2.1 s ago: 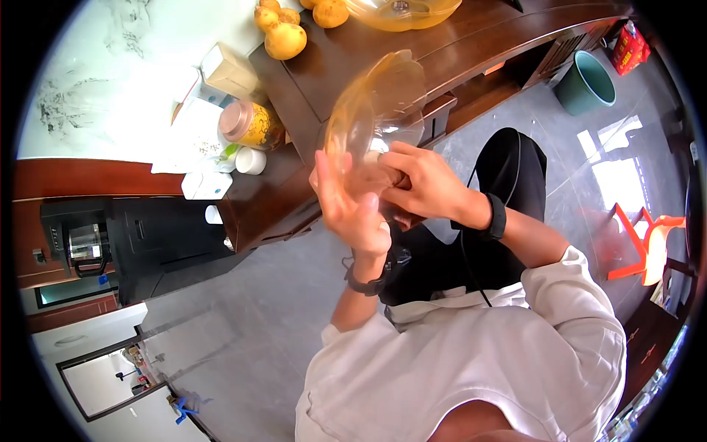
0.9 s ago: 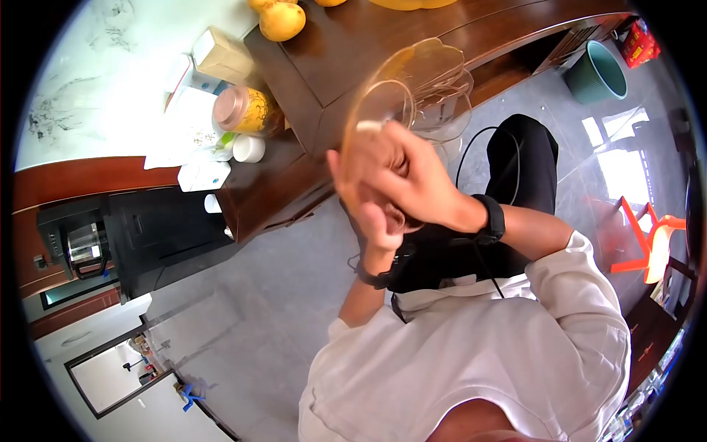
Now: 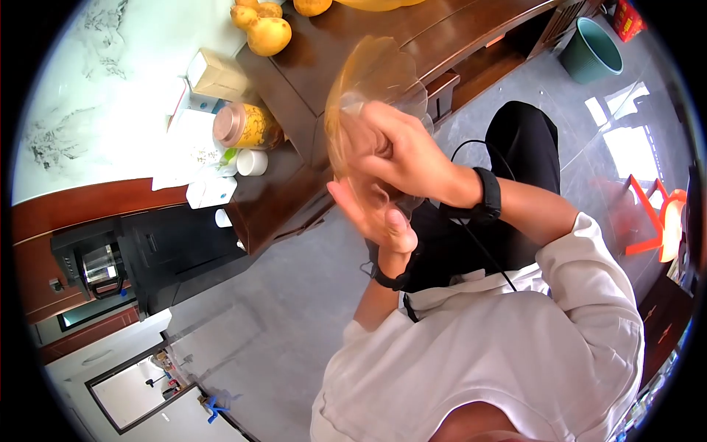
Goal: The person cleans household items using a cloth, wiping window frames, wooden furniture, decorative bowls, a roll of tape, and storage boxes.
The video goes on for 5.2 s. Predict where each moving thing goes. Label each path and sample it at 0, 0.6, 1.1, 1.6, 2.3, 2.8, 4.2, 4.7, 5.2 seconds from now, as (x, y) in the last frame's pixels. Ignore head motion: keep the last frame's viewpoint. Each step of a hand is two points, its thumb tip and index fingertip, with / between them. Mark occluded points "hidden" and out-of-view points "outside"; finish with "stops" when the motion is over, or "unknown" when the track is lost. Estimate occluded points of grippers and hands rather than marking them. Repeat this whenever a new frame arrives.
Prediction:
brown cloth: (362, 141) (367, 148) (354, 130) (497, 94) (453, 292) (419, 225) (454, 321) (468, 286) (442, 297)
clear scalloped bowl: (376, 116) (364, 127) (368, 133) (386, 169) (415, 269) (442, 285) (408, 295) (408, 306) (409, 308)
left hand: (391, 209)/(316, 186) (372, 234)/(302, 191) (362, 239)/(293, 198) (332, 191)/(324, 160) (403, 209)/(409, 210) (425, 235)/(416, 216) (377, 345)/(351, 283) (371, 349)/(349, 290) (384, 363)/(359, 299)
right hand: (355, 158)/(363, 130) (383, 156)/(379, 134) (369, 136)/(365, 112) (488, 126)/(473, 81) (448, 275)/(446, 269) (420, 253)/(423, 214) (449, 312)/(465, 293) (462, 285)/(476, 271) (440, 286)/(453, 276)

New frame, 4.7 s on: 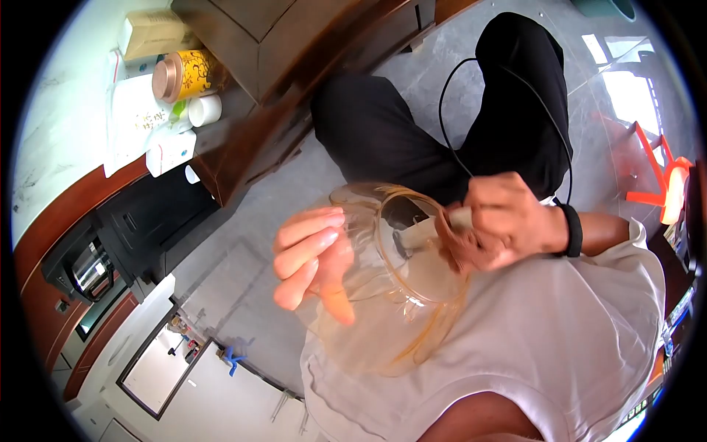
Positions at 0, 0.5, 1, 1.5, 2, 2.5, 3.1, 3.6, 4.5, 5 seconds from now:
brown cloth: (464, 241) (430, 272) (453, 287) (462, 275) (455, 217) (453, 207) (426, 11) outside outside outside
clear scalloped bowl: (387, 276) (388, 279) (385, 275) (387, 272) (257, 146) (215, 164) (209, 167) (196, 166) (200, 171) (200, 171)
left hand: (344, 333)/(307, 266) (362, 348)/(319, 281) (360, 343)/(326, 273) (362, 322)/(324, 255) (216, 189)/(216, 178) (215, 206)/(217, 199) (209, 218)/(195, 223) (207, 183)/(192, 187) unknown
right hand: (458, 239)/(474, 224) (427, 256)/(444, 243) (453, 270)/(443, 254) (457, 280)/(457, 255) (445, 216)/(456, 202) (443, 212)/(442, 195) (412, 31)/(430, 6) outside outside outside

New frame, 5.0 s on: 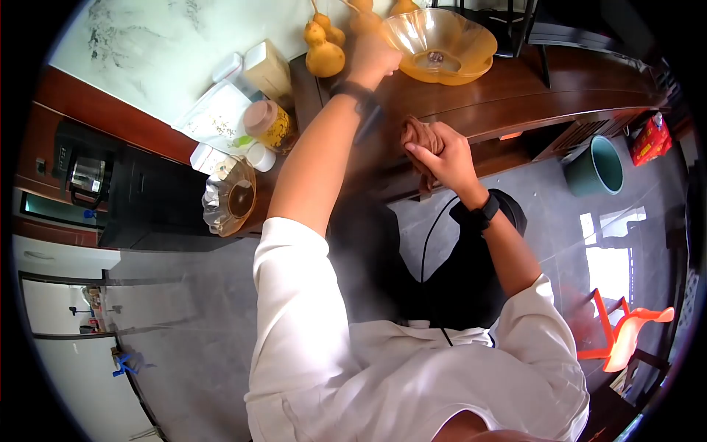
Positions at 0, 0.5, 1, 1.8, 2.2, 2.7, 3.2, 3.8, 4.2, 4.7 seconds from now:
brown cloth: (421, 146) (429, 147) (506, 186) (370, 217) (381, 192) (367, 215) (389, 225) (386, 269) stops
amber flower-shaped bowl: (439, 44) (424, 25) (379, 141) (405, 203) (393, 207) (398, 201) (393, 207) (393, 212) (414, 216) (415, 214)
left hand: (399, 51)/(396, 52) (364, 20)/(359, 6) (311, 200)/(286, 162) (364, 249)/(341, 204) (359, 260)/(325, 210) (359, 264)/(331, 214) (353, 270)/(322, 234) (348, 268)/(327, 246) (367, 267)/(354, 232) (372, 266)/(359, 229)
right hand: (410, 147)/(422, 136) (418, 148)/(428, 146) (517, 179)/(498, 137) (372, 227)/(361, 201) (397, 196)/(391, 185) (375, 216)/(367, 206) (396, 229)/(387, 217) (393, 277)/(380, 257) (380, 273)/(369, 251) (380, 270)/(381, 260)

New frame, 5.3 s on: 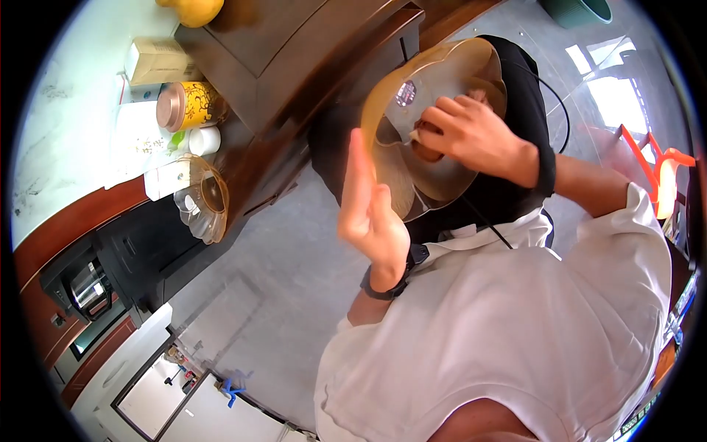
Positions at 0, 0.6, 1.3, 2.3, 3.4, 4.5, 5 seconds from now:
brown cloth: (431, 141) (419, 92) (437, 216) (456, 180) (471, 165) (468, 150) (455, 167)
amber flower-shaped bowl: (433, 124) (452, 128) (444, 147) (457, 233) (427, 249) (440, 245) (394, 255)
left hand: (377, 182)/(347, 139) (412, 177)/(378, 139) (380, 185)/(366, 146) (437, 256)/(445, 255) (382, 238)/(364, 234) (405, 245)/(397, 233) (367, 246)/(362, 237)
right hand: (442, 140)/(427, 131) (436, 94)/(422, 75) (451, 210)/(436, 206) (462, 201)/(462, 170) (467, 182)/(462, 161) (475, 159)/(453, 148) (448, 166)/(468, 175)

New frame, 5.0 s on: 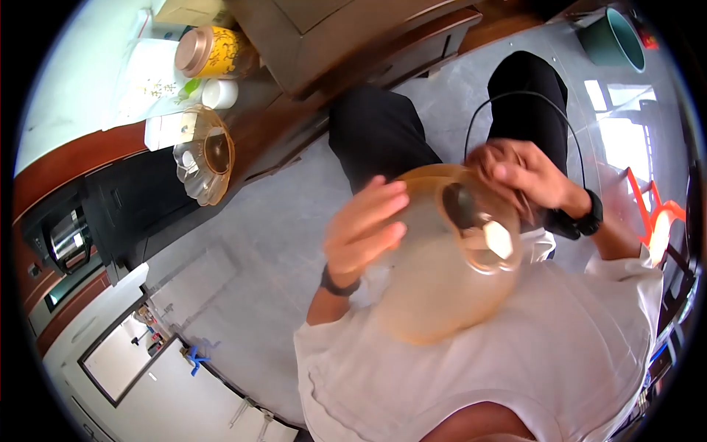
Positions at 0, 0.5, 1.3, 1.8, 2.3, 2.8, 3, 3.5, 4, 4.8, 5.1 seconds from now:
brown cloth: (497, 171) (484, 193) (506, 116) (420, 6) (499, 41) outside outside (351, 0) outside outside (310, 15)
amber flower-shaped bowl: (447, 249) (163, 175) (162, 191) (162, 191) (162, 191) (162, 191) (162, 191) hidden hidden hidden hidden
amber flower-shaped bowl: hidden hidden hidden hidden outside (171, 175) (184, 168) (200, 161) stops
left hand: (402, 234)/(399, 223) (191, 229)/(182, 211) (181, 212)/(173, 212) outside outside (175, 228)/(178, 217) (180, 217)/(185, 209) (238, 117)/(216, 93) outside (261, 13)/(258, 7) (297, 39)/(285, 27)
right hand: (493, 169)/(505, 182) (484, 199)/(483, 187) (504, 116)/(494, 100) (418, 19)/outside (494, 51)/(490, 13) (463, 4)/outside outside (384, 15)/outside outside (274, 4)/outside (330, 14)/(300, 13)

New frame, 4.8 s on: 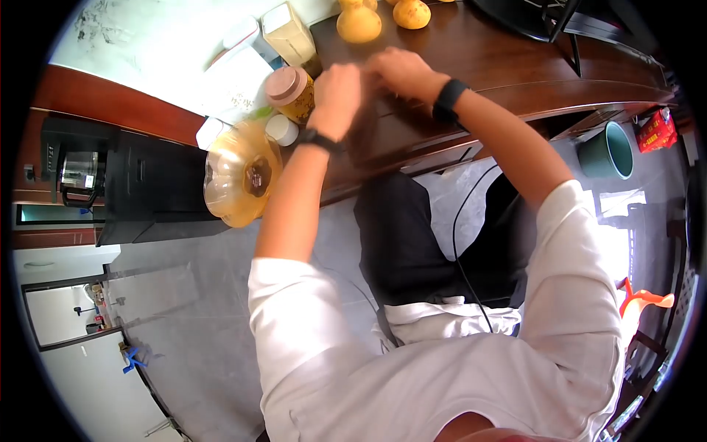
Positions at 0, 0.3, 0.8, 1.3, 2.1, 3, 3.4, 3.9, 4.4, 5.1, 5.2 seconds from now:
brown cloth: (376, 84) (390, 106) (486, 127) (394, 144) (484, 130) (539, 155) (538, 157) (573, 132) (555, 157) (550, 154) (549, 161)
yellow tape roll: hidden hidden hidden hidden hidden (551, 92) (546, 88) (548, 129) (539, 149) (538, 165) (534, 156)
left hand: (352, 85)/(351, 79) (378, 122)/(372, 108) (468, 122)/(462, 117) (384, 155)/(382, 139) (473, 136)/(477, 117) (538, 121)/(531, 113) (536, 81)/(521, 81) (527, 124)/(524, 120) (519, 150)/(520, 142) (519, 161)/(518, 152) (516, 158)/(518, 152)
right hand: (366, 84)/(364, 76) (404, 112)/(383, 101) (487, 128)/(476, 109) (407, 148)/(388, 133) (496, 135)/(495, 123) (542, 159)/(543, 160) (545, 165)/(543, 162) (574, 139)/(578, 130) (547, 161)/(557, 146) (543, 161)/(549, 154) (543, 167)/(550, 154)

